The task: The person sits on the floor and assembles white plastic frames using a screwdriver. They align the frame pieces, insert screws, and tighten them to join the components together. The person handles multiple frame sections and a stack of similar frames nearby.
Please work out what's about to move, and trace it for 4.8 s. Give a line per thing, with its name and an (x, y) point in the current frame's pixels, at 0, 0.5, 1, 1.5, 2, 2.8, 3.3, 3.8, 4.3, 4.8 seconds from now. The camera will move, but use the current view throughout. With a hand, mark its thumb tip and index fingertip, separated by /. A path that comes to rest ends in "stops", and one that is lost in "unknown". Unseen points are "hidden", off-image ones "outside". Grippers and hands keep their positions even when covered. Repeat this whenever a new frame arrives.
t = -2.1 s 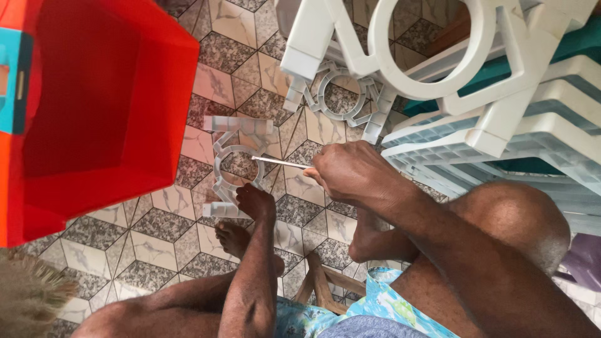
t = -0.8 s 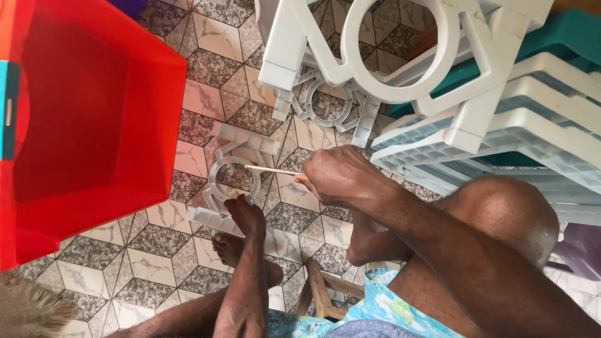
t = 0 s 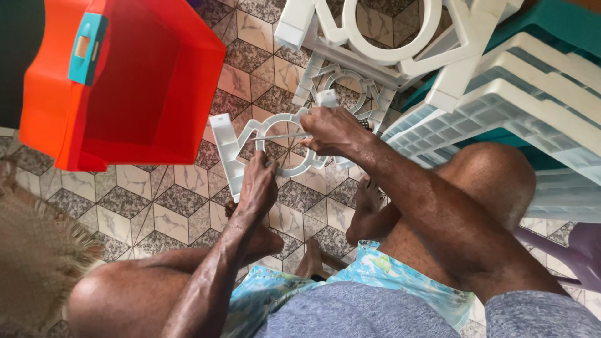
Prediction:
red-handled screwdriver: (305, 135) (305, 152) (316, 169) (314, 195) (331, 212) (498, 282) (469, 308) (440, 317) (428, 312) (428, 313)
white plastic side panel with ring: (285, 146) (300, 139) (307, 140) (310, 155) (338, 156) outside (536, 303) (485, 325) (468, 320) (465, 320)
left hand: (267, 172)/(277, 164) (280, 178)/(295, 155) (286, 182)/(294, 160) (258, 158)/(260, 135) (214, 123)/(212, 129) (465, 165)/(475, 128) (517, 282)/(516, 230) (514, 301)/(516, 256) (534, 312)/(526, 261) (535, 324)/(525, 276)
right hand: (304, 142)/(314, 131) (307, 169)/(310, 148) (322, 174)/(324, 171) (318, 191)/(324, 190) (349, 198)/(349, 193) (501, 273)/(511, 255) (470, 312)/(481, 302) (437, 318)/(444, 315) (426, 316)/(431, 314) (425, 316)/(430, 314)

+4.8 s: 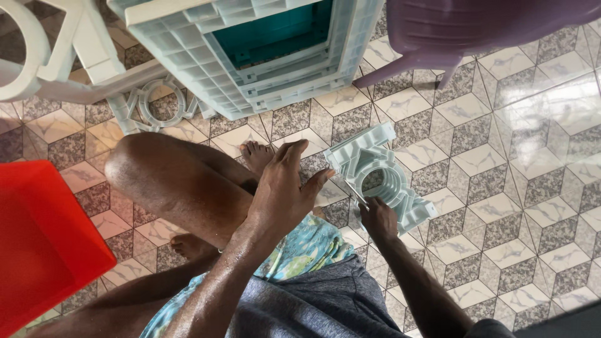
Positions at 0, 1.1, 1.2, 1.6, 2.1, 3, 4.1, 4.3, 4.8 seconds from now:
red-handled screwdriver: (362, 200) (265, 107) (218, 93) (46, 19) outside (81, 16) (77, 87) (59, 50) (57, 56)
white plastic side panel with ring: (380, 181) (320, 239) (320, 239) (320, 239) hidden hidden hidden hidden hidden
white plastic frame with attached panels: (66, 52) (66, 52) (66, 52) (66, 52) (43, 39) (44, 64) (35, 145) (33, 147) (15, 142)
left hand: (330, 174)/(303, 142) (162, 198)/(136, 166) (110, 207)/(89, 176) outside outside outside outside outside (27, 187)/(49, 219)
right hand: (360, 205)/(364, 199) (251, 121)/(262, 113) (201, 106)/(214, 98) (34, 38)/(48, 22) (58, 12)/outside (72, 34)/outside (60, 105)/(87, 90) (40, 60)/(67, 59) (44, 65)/(55, 60)

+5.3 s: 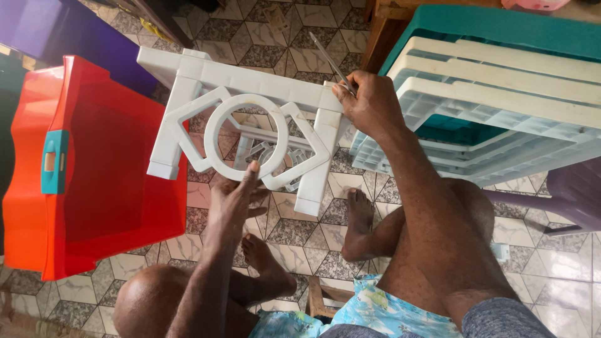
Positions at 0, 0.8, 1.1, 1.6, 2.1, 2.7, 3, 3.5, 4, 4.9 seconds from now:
red-handled screwdriver: (347, 84) (351, 123) (354, 178) (308, 176) (298, 184) (320, 170) (317, 168) (323, 167) (319, 183) (302, 239)
white plastic frame with attached panels: (254, 122) (235, 124) (232, 131) (225, 137) (224, 140) (223, 149) (223, 149) (223, 149) (221, 155) (220, 161)
left hand: (253, 169)/(257, 175) (198, 164)/(203, 153) (182, 163)/(193, 153) (173, 153)/(181, 150) (163, 152)/(169, 148) (217, 160)/(216, 147) (323, 215)/(317, 200) (331, 235)/(332, 203) (275, 174)/(239, 142) (259, 171)/(238, 135)
right hand: (335, 88)/(344, 92) (325, 136)/(338, 142) (311, 170)/(326, 164) (287, 202)/(305, 186) (277, 213)/(296, 197) (316, 154)/(308, 169) (314, 151)/(303, 163) (323, 148)/(311, 160) (312, 177)/(309, 181) (297, 228)/(294, 226)

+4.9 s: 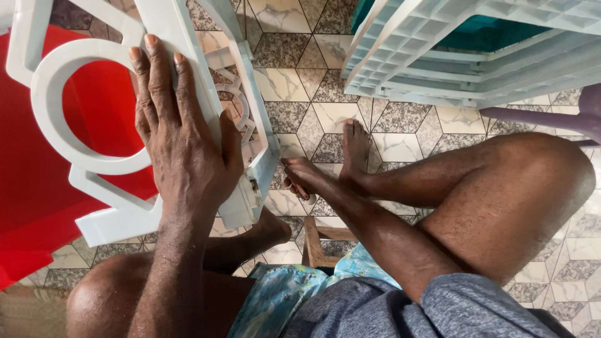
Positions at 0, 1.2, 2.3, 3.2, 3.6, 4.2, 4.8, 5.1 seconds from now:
red-handled screwdriver: (293, 180) (288, 167) (281, 176) (300, 167) (307, 155) (307, 143) (294, 122) (289, 118)
white plastic frame with attached panels: (164, 99) (166, 98) (165, 105) (167, 96) (183, 113) (212, 128) (215, 122) (216, 119)
left hand: (221, 114)/(177, 57) (218, 119)/(177, 63) (215, 117)/(174, 62) (226, 123)/(185, 61) (234, 156)/(203, 97) (269, 152)/(233, 87) (247, 118)/(230, 45) (250, 117)/(231, 43)
right hand: (286, 168)/(283, 166) (283, 151)/(279, 164) (277, 156)/(279, 163) (292, 153)/(293, 153) (298, 139)/(299, 137) (301, 129)/(304, 120) (291, 110)/(293, 103) (288, 106)/(290, 101)

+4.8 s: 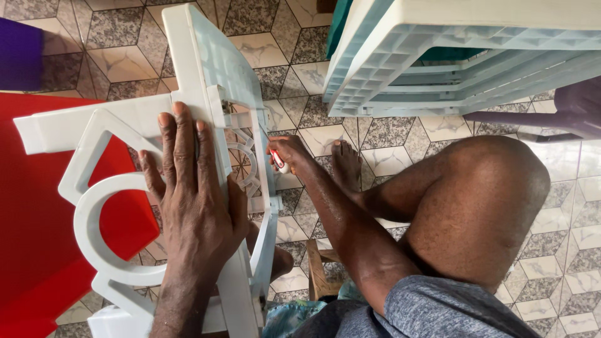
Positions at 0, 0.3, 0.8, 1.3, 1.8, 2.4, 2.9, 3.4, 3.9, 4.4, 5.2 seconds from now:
red-handled screwdriver: (275, 157) (270, 154) (268, 141) (262, 161) (287, 176) (288, 128) (274, 114) (275, 116) (276, 115) (276, 115) (297, 117)
white plastic frame with attached panels: (197, 192) (197, 188) (197, 187) (195, 185) (195, 191) (195, 188) (194, 171) (191, 171) (192, 173) (194, 175) (186, 191)
small white plastic clip: hidden hidden hidden hidden hidden hidden (266, 119) (266, 118) (268, 118) (268, 120) (288, 118)
left hand: (226, 187)/(197, 128) (229, 185)/(198, 125) (232, 181)/(203, 128) (229, 185)/(198, 126) (230, 182)/(201, 123) (228, 178)/(202, 119) (233, 187)/(201, 128) (225, 182)/(200, 129) (224, 183)/(199, 132) (225, 184)/(199, 132) (219, 168)/(191, 111)
right hand: (270, 148)/(270, 139) (266, 144)/(268, 138) (264, 131)/(263, 133) (261, 145)/(260, 138) (279, 158)/(282, 148) (274, 138)/(281, 119) (265, 127)/(267, 107) (265, 127)/(266, 113) (272, 127)/(269, 113) (269, 125)/(271, 112) (283, 130)/(288, 112)

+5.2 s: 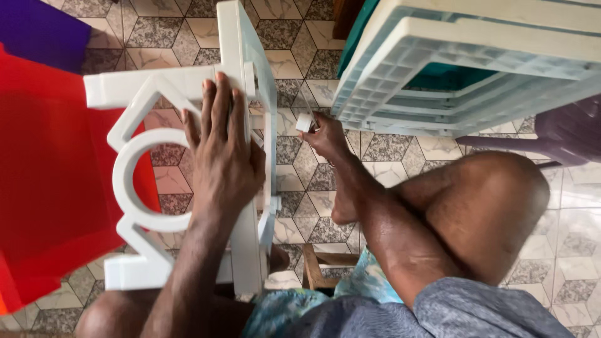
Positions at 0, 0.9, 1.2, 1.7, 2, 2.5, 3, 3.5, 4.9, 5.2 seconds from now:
red-handled screwdriver: (313, 122) (408, 94) (393, 141) (392, 169) (392, 170) (396, 157) (380, 102) (308, 134) (286, 187) (286, 187)
white plastic frame with attached panels: (216, 160) (217, 153) (220, 146) (236, 133) (236, 137) (224, 146) (217, 156) (214, 162) (224, 160) (225, 161)
small white plastic clip: (304, 122) (391, 99) (386, 144) (387, 166) (386, 167) (390, 165) (393, 162) stops
left hand: (247, 145)/(232, 90) (246, 131)/(228, 80) (238, 127)/(227, 76) (237, 127)/(222, 78) (235, 128)/(221, 81) (236, 119)/(224, 67) (237, 126)/(222, 73) (235, 135)/(214, 81) (248, 132)/(229, 88) (251, 133)/(229, 89)
right hand: (299, 133)/(305, 118) (384, 120)/(401, 89) (381, 153)/(395, 138) (381, 167)/(395, 164) (382, 170)/(396, 164) (394, 155)/(386, 158) (390, 118)/(395, 134) (322, 150)/(325, 150) (287, 196)/(282, 180) (284, 198)/(284, 183)

